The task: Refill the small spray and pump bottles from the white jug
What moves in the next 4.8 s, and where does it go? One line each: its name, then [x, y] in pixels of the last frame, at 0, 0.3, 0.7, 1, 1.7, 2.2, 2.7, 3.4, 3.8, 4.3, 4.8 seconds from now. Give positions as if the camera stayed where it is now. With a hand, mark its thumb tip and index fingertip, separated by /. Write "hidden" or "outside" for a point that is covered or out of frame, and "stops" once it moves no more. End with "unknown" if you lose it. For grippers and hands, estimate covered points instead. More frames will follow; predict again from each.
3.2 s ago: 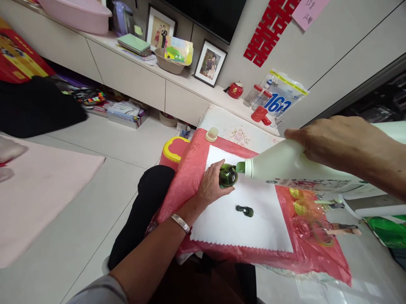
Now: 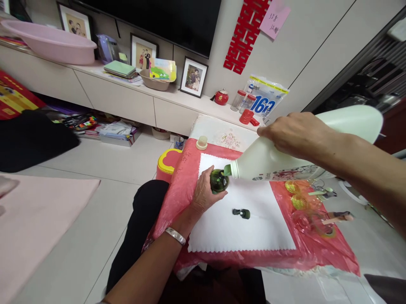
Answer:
white detergent jug with green spout: hidden hidden [275, 157] [271, 164] [282, 171] stops
dark pump head with tube: [242, 213] [242, 213] [242, 213] [242, 213] [242, 213] [252, 196] [263, 158] [228, 171] stops
left hand: [224, 192]/[213, 167] [223, 191]/[212, 167] [221, 191]/[212, 169] [220, 191]/[212, 169] [223, 194]/[212, 170] [222, 194]/[213, 170] [224, 196]/[213, 170] [225, 193]/[215, 170] [224, 193]/[215, 171] [211, 196]/[216, 173] [224, 181]/[223, 173]

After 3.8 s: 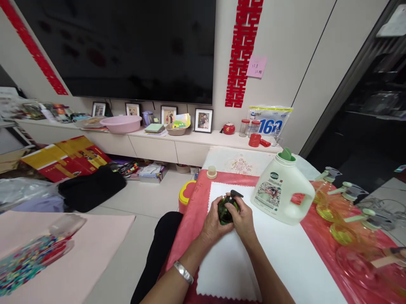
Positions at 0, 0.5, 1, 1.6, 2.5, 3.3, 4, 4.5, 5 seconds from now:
left hand: [235, 222]/[223, 198] [221, 226]/[224, 200] [227, 207]/[227, 198] [229, 204]/[230, 200] stops

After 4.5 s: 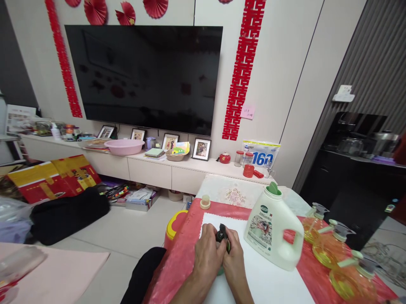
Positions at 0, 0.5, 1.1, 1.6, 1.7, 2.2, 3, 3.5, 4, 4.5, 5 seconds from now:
white detergent jug with green spout: [272, 228] [272, 228] [272, 228] [273, 226] [271, 224] [246, 217] stops
round dark green bottle: [223, 251] [224, 250] [223, 252] [222, 251] [223, 251] [223, 250] [220, 250] [216, 249] [217, 249] [238, 255] [303, 264]
dark pump head with tube: [222, 231] [223, 231] [221, 232] [221, 230] [221, 231] [221, 231] [221, 231] [217, 228] [219, 229] [244, 229] [317, 244]
left hand: [219, 238]/[218, 237] [220, 238]/[219, 235] [220, 237]/[217, 235] [221, 238]/[217, 235] [221, 238]/[218, 235] [221, 238]/[217, 235] [219, 247]/[220, 235] [217, 247]/[214, 232] [218, 247]/[214, 232] [221, 268]/[219, 247] outside
right hand: [220, 240]/[220, 227] [222, 242]/[222, 225] [252, 239]/[252, 223] [290, 225]/[293, 222] [287, 218]/[291, 222] [259, 208]/[262, 208] [221, 240]/[221, 229] [214, 235]/[222, 233] [213, 234]/[218, 231] [240, 239]/[241, 234] [305, 241]/[312, 244]

